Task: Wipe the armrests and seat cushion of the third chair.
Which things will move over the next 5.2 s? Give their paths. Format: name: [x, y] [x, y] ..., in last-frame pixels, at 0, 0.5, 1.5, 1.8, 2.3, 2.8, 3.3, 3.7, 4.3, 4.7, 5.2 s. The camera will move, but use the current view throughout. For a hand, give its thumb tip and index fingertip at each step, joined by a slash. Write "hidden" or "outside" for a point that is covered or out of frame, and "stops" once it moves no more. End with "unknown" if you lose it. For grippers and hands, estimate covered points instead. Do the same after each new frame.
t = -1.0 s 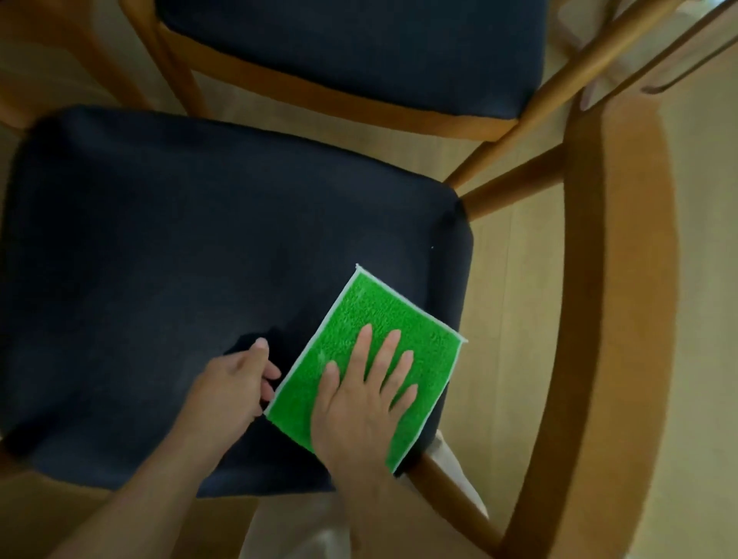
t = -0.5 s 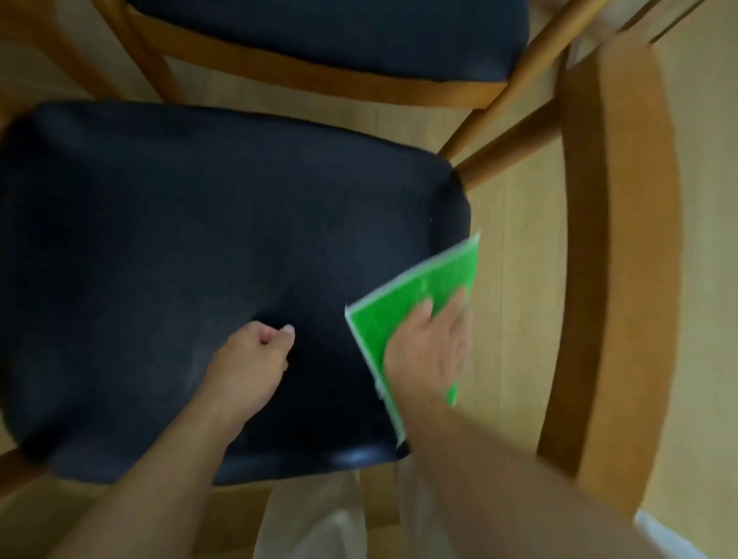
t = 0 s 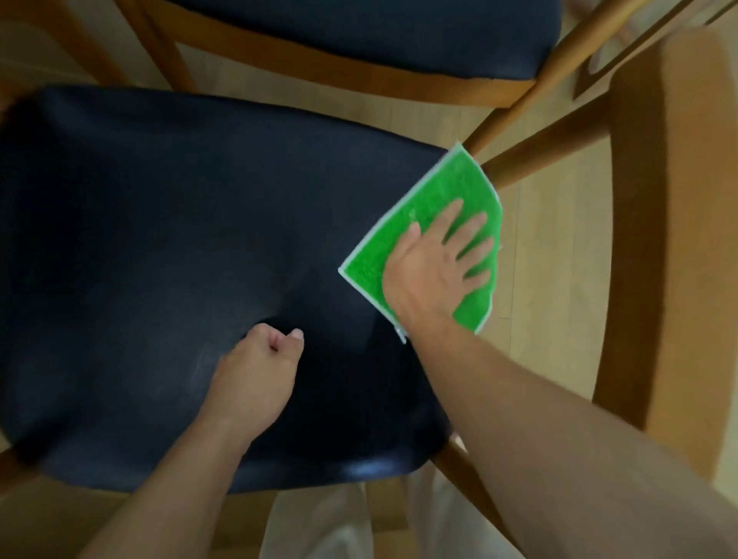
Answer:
green cleaning cloth with white trim: [432, 244] [353, 333] [249, 217] [164, 397] [83, 214] [283, 421] [379, 268] [557, 164] outside [692, 108] [671, 323]
left hand: [292, 320]/[292, 348] [261, 292]/[285, 349] [98, 456]/[134, 460] outside/[51, 468] outside/[43, 459] [25, 470]/[88, 455] [226, 376]/[273, 386] [511, 216]/[524, 246] [730, 262]/outside [693, 136]/[680, 137] [652, 412]/[623, 330]
right hand: [418, 226]/[464, 208] [322, 347]/[324, 293] [206, 242]/[200, 182] [132, 473]/[95, 423] [12, 237]/outside [294, 495]/[268, 479] [351, 287]/[357, 258] [641, 151]/[544, 215] outside [721, 102]/[721, 16] [696, 393]/[705, 299]

